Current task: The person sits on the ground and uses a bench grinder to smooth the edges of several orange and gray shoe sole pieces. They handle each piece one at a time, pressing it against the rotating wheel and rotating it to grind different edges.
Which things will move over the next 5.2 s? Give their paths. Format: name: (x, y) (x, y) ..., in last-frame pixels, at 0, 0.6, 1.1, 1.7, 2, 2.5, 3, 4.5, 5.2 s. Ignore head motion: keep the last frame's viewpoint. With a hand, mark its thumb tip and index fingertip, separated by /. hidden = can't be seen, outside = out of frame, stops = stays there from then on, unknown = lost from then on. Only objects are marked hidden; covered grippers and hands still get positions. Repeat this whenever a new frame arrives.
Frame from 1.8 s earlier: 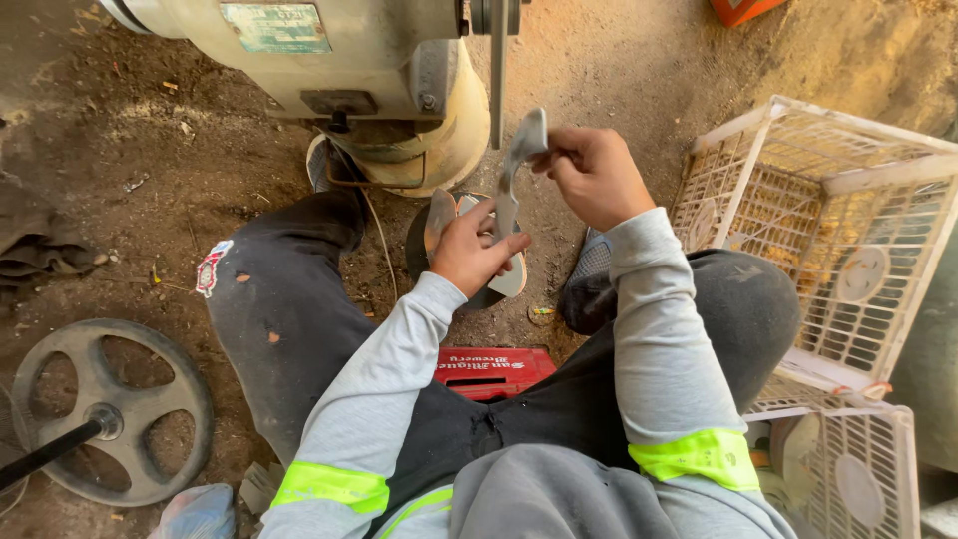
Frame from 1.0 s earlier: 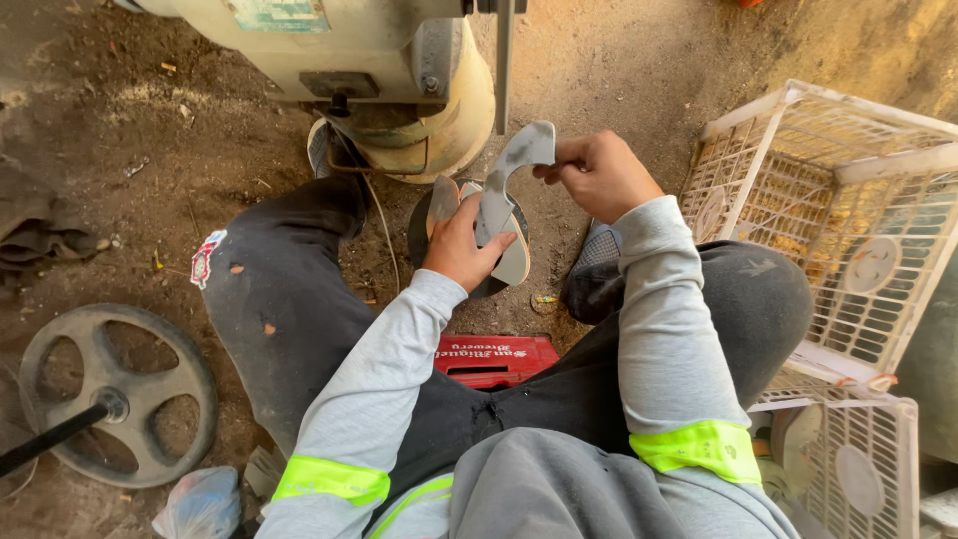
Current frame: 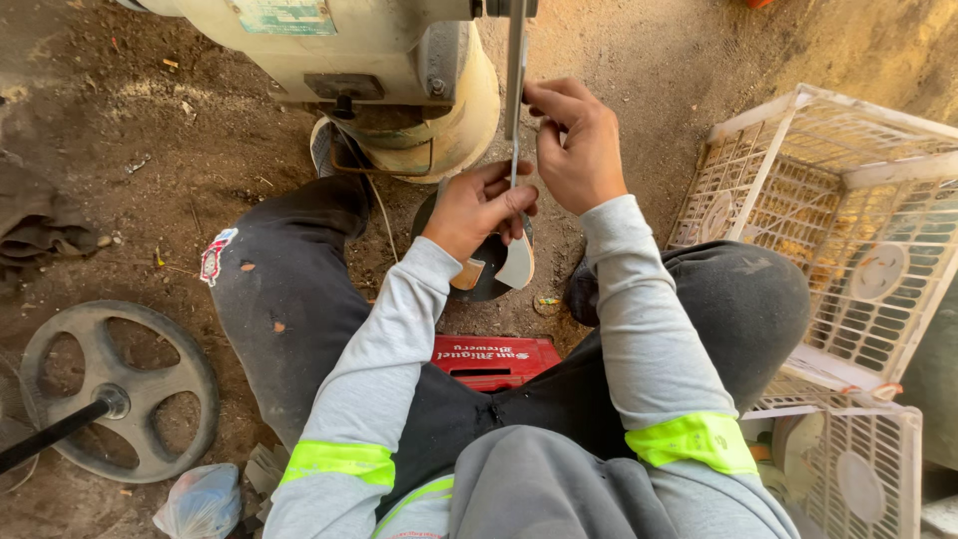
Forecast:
light gray curved sole piece: (516, 132) (519, 177) (531, 206) (542, 150) (534, 89) (531, 182) (540, 173) (537, 248) (537, 248)
orange and brown curved sole piece: (467, 274) (467, 274) (467, 274) (467, 274) (467, 274) (467, 274) (467, 274) (510, 226) (526, 129)
left hand: (526, 194)/(531, 177) (499, 236)/(476, 183) (501, 243)/(499, 188) (548, 219)/(525, 178) (526, 179)/(528, 156) (497, 248)/(489, 208) (506, 238)/(495, 194) (490, 239)/(470, 210) (530, 189)/(533, 191)
right hand: (550, 124)/(523, 88) (595, 162)/(568, 159) (567, 185)/(549, 175) (545, 167)/(555, 150) (545, 125)/(526, 66) (559, 196)/(532, 181) (564, 179)/(547, 162) (536, 198)/(532, 177) (552, 113)/(527, 68)

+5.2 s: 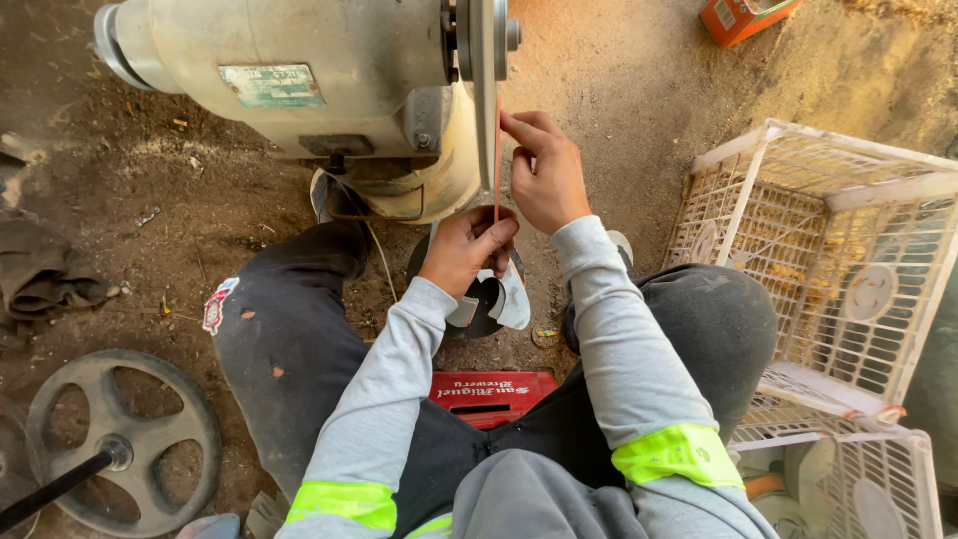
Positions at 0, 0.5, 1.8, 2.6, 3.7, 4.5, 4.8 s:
orange and brown curved sole piece: (497, 172) (501, 229) (502, 157) (517, 221) (546, 251) (493, 157) (485, 180)
left hand: (508, 225)/(513, 226) (502, 268)/(483, 240) (513, 211)/(512, 224) (512, 266)/(487, 243) (551, 322)/(519, 294) (509, 212)/(515, 193) (506, 233)/(513, 214)
right hand: (524, 155)/(498, 116) (554, 190)/(530, 182) (527, 159)/(504, 113) (550, 199)/(527, 189) (543, 258)/(532, 215) (528, 160)/(498, 106) (524, 182)/(495, 131)

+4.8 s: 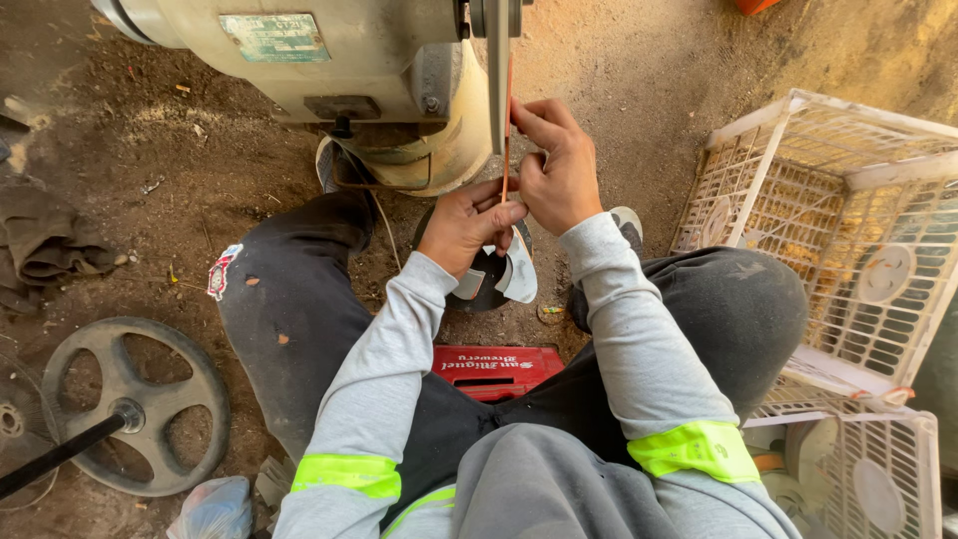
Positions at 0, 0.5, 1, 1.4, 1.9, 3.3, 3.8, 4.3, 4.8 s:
orange and brown curved sole piece: (506, 147) (515, 161) (505, 174) (510, 172) (498, 186) (495, 187) (510, 130) (491, 184) (561, 190)
left hand: (518, 210)/(526, 190) (533, 232)/(524, 202) (521, 233)/(524, 215) (532, 243)/(518, 199) (524, 251)/(479, 202) (512, 261)/(467, 200) (522, 196)/(529, 176) (513, 255)/(466, 197) (529, 257)/(519, 207)
right hand: (538, 157)/(508, 101) (547, 145)/(521, 127) (532, 163)/(506, 132) (542, 149)/(517, 136) (554, 191)/(531, 187) (548, 192)/(529, 184) (536, 128)/(513, 100) (537, 195)/(525, 182) (560, 160)/(553, 146)

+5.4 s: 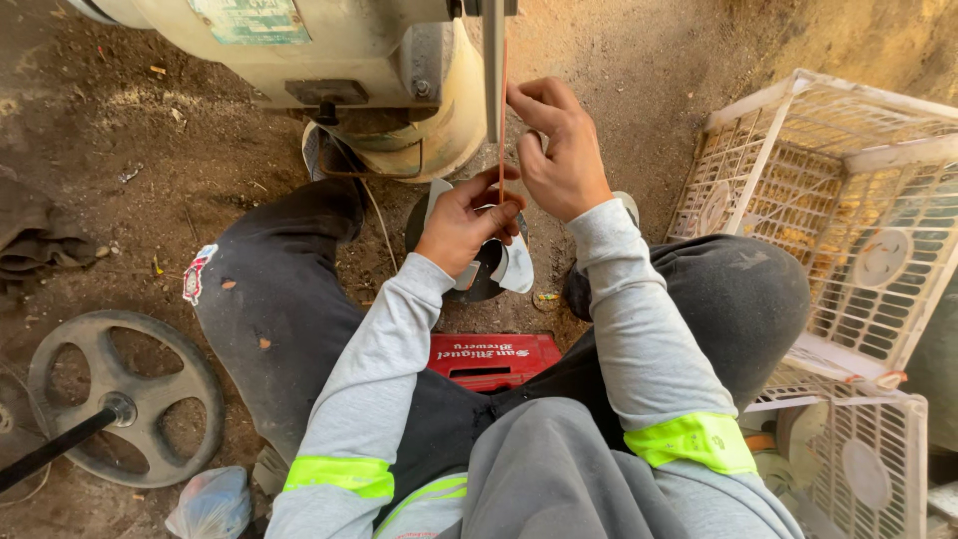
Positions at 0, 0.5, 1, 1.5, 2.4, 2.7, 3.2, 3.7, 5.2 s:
orange and brown curved sole piece: (503, 132) (511, 139) (498, 145) (504, 127) (529, 173) (523, 148) (524, 184) (537, 199) (507, 144)
left hand: (515, 206)/(517, 175) (511, 218)/(504, 173) (510, 230)/(510, 191) (517, 197)/(517, 165) (498, 246)/(496, 199) (523, 226)/(513, 181) (529, 261)/(515, 232) (515, 250)/(493, 180) (509, 200)/(521, 202)
right hand: (535, 132)/(506, 85) (545, 134)/(516, 103) (535, 158)/(502, 111) (536, 121)/(511, 74) (557, 149)/(533, 134) (551, 150)/(525, 119) (543, 201)/(518, 163) (555, 186)/(548, 166) (534, 138)/(504, 98)

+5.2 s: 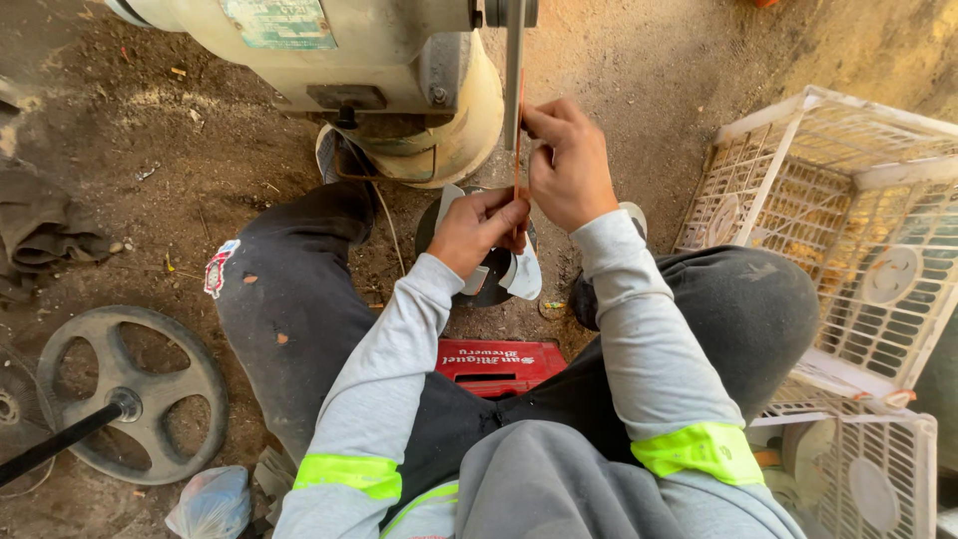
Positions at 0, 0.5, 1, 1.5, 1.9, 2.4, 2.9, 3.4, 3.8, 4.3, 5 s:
orange and brown curved sole piece: (519, 150) (517, 127) (514, 176) (512, 137) (507, 189) (559, 182) (531, 153) (519, 141) (544, 171) (540, 188) (541, 221)
left hand: (520, 205)/(531, 207) (520, 189)/(528, 189) (512, 242)/(493, 213) (517, 191)/(522, 184) (515, 238)/(514, 220) (524, 236)/(488, 176) (535, 211)/(530, 176) (520, 225)/(521, 189) (516, 242)/(506, 197) (507, 248)/(503, 210) (516, 249)/(496, 183)
right hand: (546, 144)/(518, 105) (550, 126)/(520, 88) (576, 176)/(545, 171) (548, 119)/(521, 95) (555, 165)/(520, 150) (569, 184)/(571, 172) (559, 130)/(541, 101) (544, 170)/(520, 109) (580, 161)/(555, 148) (572, 182)/(551, 168) (539, 211)/(549, 205)

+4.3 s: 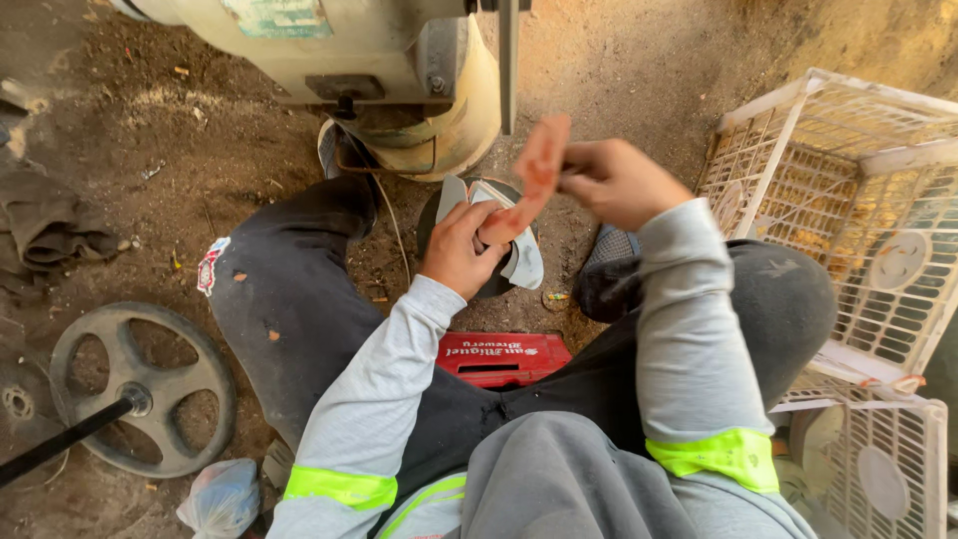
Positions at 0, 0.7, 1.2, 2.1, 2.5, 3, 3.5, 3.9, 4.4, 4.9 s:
orange and brown curved sole piece: (536, 186) (536, 219) (514, 170) (499, 181) (510, 211) (503, 228) (500, 237) (514, 248) stops
gray curved sole piece: (451, 199) (451, 199) (451, 199) (451, 199) (451, 199) (431, 212) (443, 214) (429, 203) (475, 211) (444, 199)
left hand: (505, 246)/(501, 208) (515, 247)/(493, 181) (539, 238)/(535, 192) (468, 233)/(466, 177) (479, 229)/(484, 185) (458, 215)/(442, 183) (459, 236)/(433, 195) (452, 217)/(413, 165) (475, 195)/(477, 209) (432, 212)/(436, 169)
right hand: (570, 179)/(549, 165) (538, 209)/(547, 202) (556, 146)/(526, 122) (580, 162)/(548, 162) (540, 206)/(536, 193) (526, 221)/(528, 213) (531, 231)/(527, 213) (495, 239)/(507, 213) (514, 224)/(504, 206) (533, 224)/(537, 195)

